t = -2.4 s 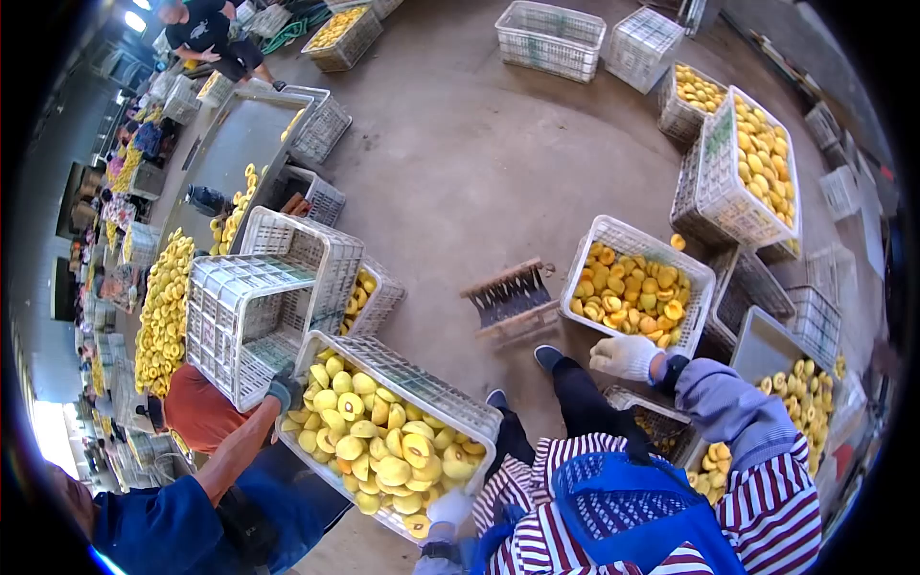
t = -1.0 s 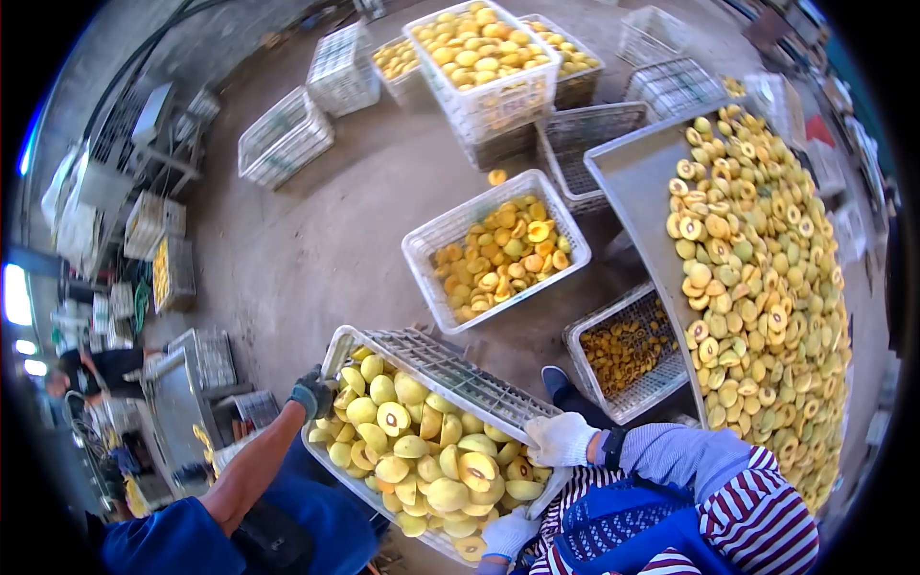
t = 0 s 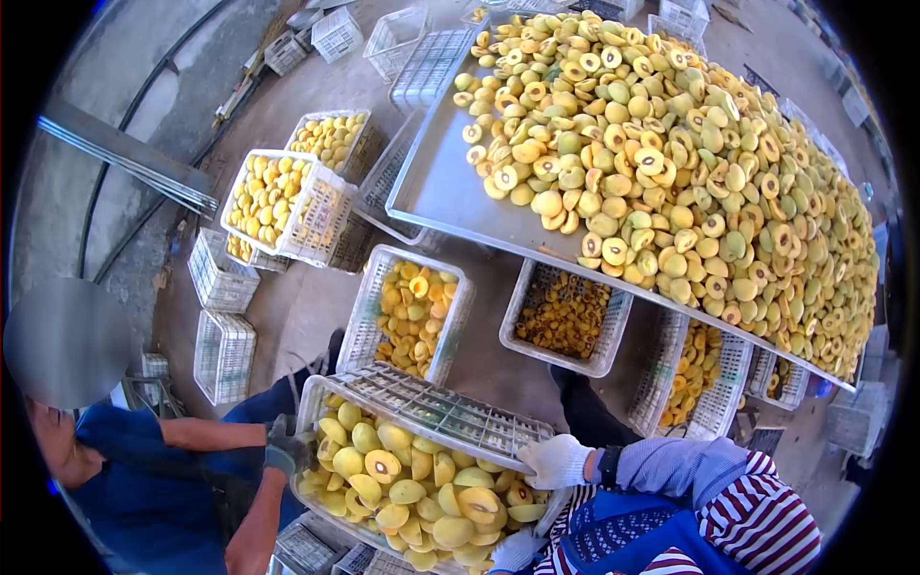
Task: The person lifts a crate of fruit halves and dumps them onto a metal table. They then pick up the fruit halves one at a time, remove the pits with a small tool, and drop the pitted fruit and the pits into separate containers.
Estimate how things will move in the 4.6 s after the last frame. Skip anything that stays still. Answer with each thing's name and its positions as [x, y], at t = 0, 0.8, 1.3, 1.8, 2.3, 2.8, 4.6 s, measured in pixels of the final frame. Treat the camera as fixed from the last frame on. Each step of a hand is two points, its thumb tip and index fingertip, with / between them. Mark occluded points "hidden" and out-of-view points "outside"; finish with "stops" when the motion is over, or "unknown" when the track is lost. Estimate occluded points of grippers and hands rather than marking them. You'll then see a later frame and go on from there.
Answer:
white crate of peach halves: [424, 471] [481, 227] [482, 202] [485, 147] [473, 113] [466, 111] hidden
left hand: [553, 538]/[535, 536] [625, 313]/[608, 337] [592, 206]/[560, 172] [526, 169]/[476, 136] [515, 92]/[476, 74] [524, 131]/[487, 95] [635, 516]/[635, 502]
right hand: [529, 478]/[525, 458] [603, 205]/[599, 193] [595, 160]/[603, 159] [629, 181]/[629, 184] [502, 262]/[506, 252] [522, 266]/[535, 263] outside

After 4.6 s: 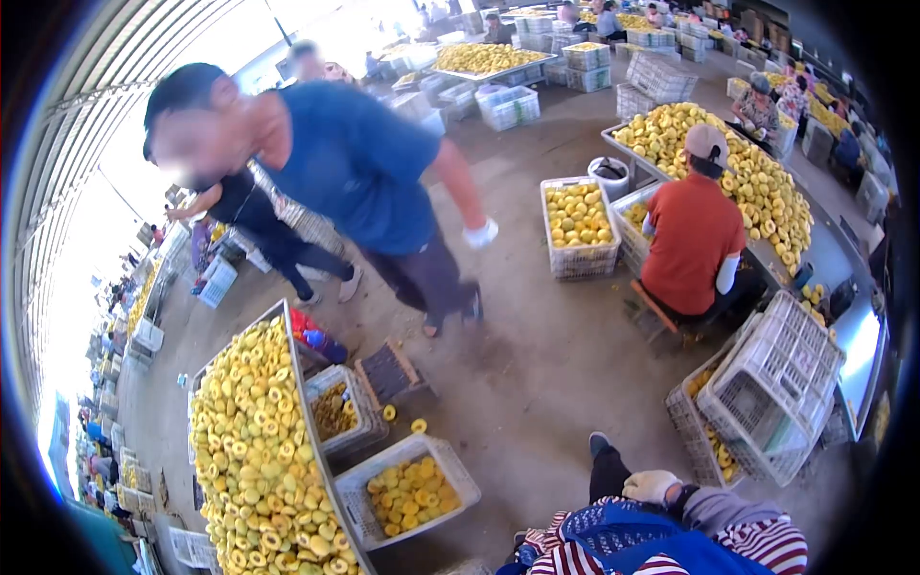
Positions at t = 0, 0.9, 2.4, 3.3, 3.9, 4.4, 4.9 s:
left hand: [475, 565]/[473, 562] [635, 287]/[632, 291] [466, 228]/[468, 235] [404, 214]/[406, 215] [309, 188]/[309, 198] [278, 217]/[280, 225] [266, 240]/[271, 246]
right hand: [630, 481]/[633, 479] [672, 318]/[672, 322] [488, 151]/[492, 158] [422, 144]/[424, 148] [320, 175]/[323, 179] [273, 215]/[270, 213] [265, 229]/[271, 226]

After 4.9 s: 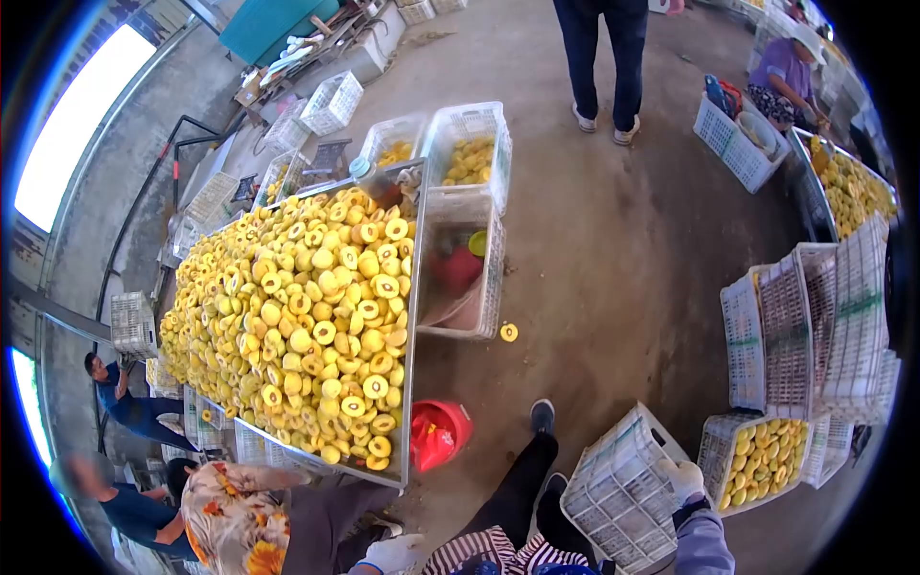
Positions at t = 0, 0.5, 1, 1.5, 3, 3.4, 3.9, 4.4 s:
empty white crate with green stripe: [628, 489] [657, 345] [662, 321] [654, 326] [659, 248] [657, 172] [636, 103] [561, 51]
yellow pitted peach half: [509, 332] [509, 332] [509, 332] [533, 310] hidden hidden hidden hidden
left hand: [425, 552]/[424, 543] [509, 366]/[507, 359] [519, 333]/[505, 323] [535, 309]/[526, 305] [435, 320]/[442, 324] [450, 177]/[455, 184] [455, 116]/[463, 118] [458, 108]/[462, 110]
right hand: [661, 466]/[671, 472] [677, 340]/[686, 345] [707, 293]/[720, 289] [705, 290]/[705, 292] [683, 231]/[689, 238] [673, 123]/[685, 146] [629, 64]/[644, 69] [548, 18]/[558, 22]

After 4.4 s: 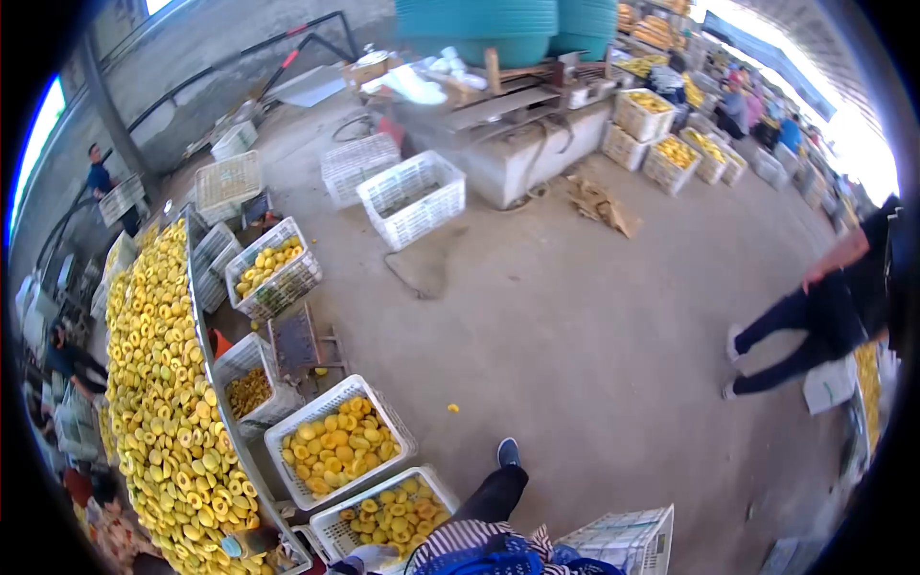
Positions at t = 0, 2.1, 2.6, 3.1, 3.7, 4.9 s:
folding wooden stool with woven seat: [298, 342] [298, 342] [298, 342] [298, 342] [297, 346] [340, 327]
left hand: [383, 562]/[395, 556] [366, 367]/[369, 367] [371, 371]/[373, 367] [228, 398]/[231, 404] [211, 411]/[205, 421] [222, 378]/[211, 381]
right hand: [653, 548]/[654, 553] [403, 228]/[414, 233] [314, 244]/[321, 242] [241, 300]/[254, 295] [265, 329]/[256, 333] [298, 315]/[303, 315]

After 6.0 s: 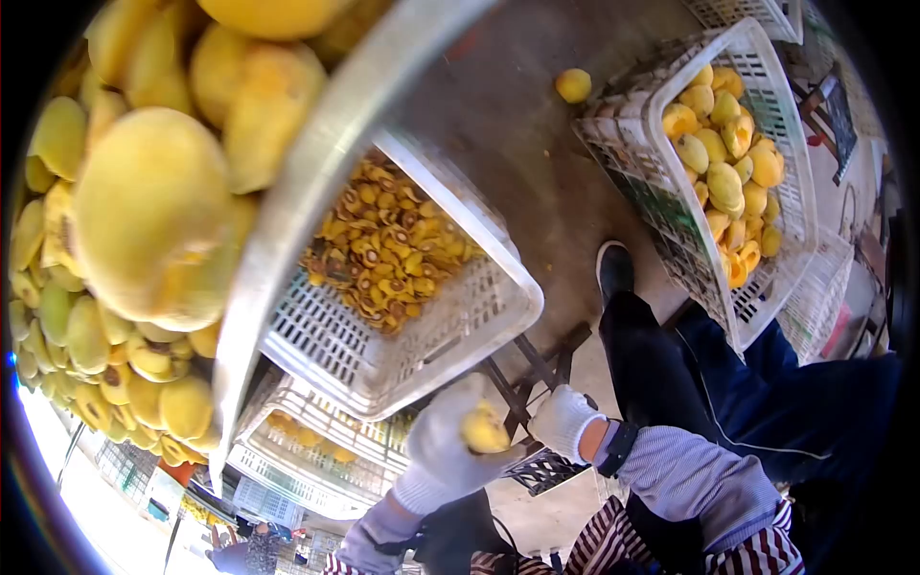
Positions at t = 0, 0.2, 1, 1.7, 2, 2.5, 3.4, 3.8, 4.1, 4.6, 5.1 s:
folding wooden stool with woven seat: [543, 443] [522, 434] hidden hidden hidden hidden hidden hidden hidden hidden hidden
peach half with pit: [484, 431] [399, 442] [252, 368] [190, 383] [189, 416] [156, 336] [161, 324] [161, 324] hidden hidden hidden
white crate of peach pits: [395, 273] [395, 273] [385, 309] stops
left hand: [514, 443]/[478, 389] [444, 455]/[366, 404] [260, 404]/[190, 346] [197, 455]/[179, 368] [222, 499]/[159, 404] [170, 345]/[88, 331] [165, 323]/[86, 310] [156, 348]/[78, 340] [147, 387]/[79, 375] [160, 409]/[91, 392] [304, 558]/[242, 546]
right hand: [551, 428]/[553, 426] [536, 413]/[533, 409] [440, 334]/[445, 298] [333, 515]/[320, 442] [596, 529]/[622, 412] [557, 144]/[558, 127] [538, 95]/[554, 73] [504, 117]/[513, 87] [568, 102]/[565, 20] unknown

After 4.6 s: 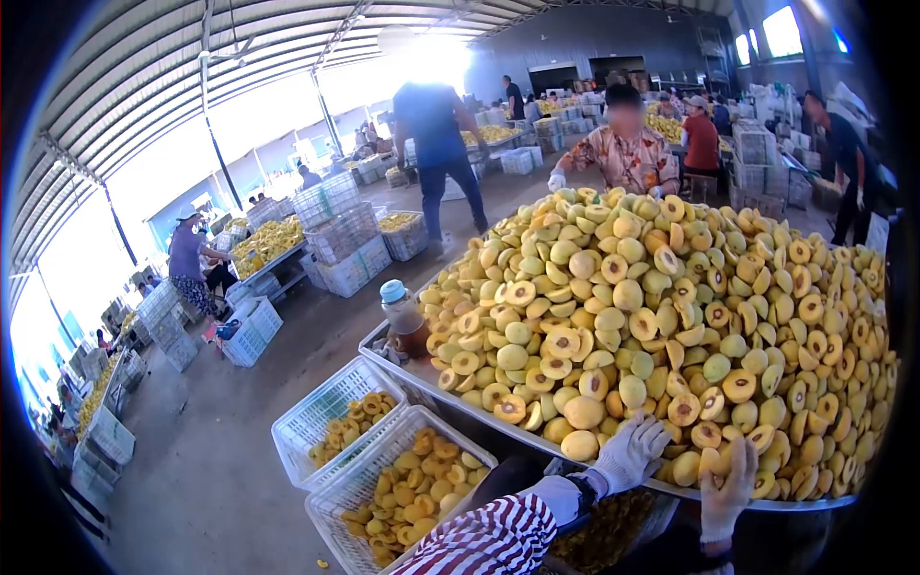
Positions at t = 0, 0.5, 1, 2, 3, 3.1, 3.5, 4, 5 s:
pale yellow peach half: hidden hidden hidden hidden [585, 409] [586, 409] [658, 367] stops
left hand: [659, 462]/[665, 431] [570, 506]/[597, 479] [523, 466]/[519, 458] outside [590, 468]/[597, 434] [586, 461]/[592, 433] [650, 401]/[660, 368] [602, 446]/[616, 433] [637, 379]/[639, 349]
right hand: [706, 477]/[741, 440] [671, 461]/[689, 421] [645, 451]/[655, 421] [557, 484]/[557, 468] [604, 494]/[610, 482] [613, 486]/[619, 475] [621, 473]/[626, 464] [619, 464]/[623, 455] [626, 472]/[631, 460]

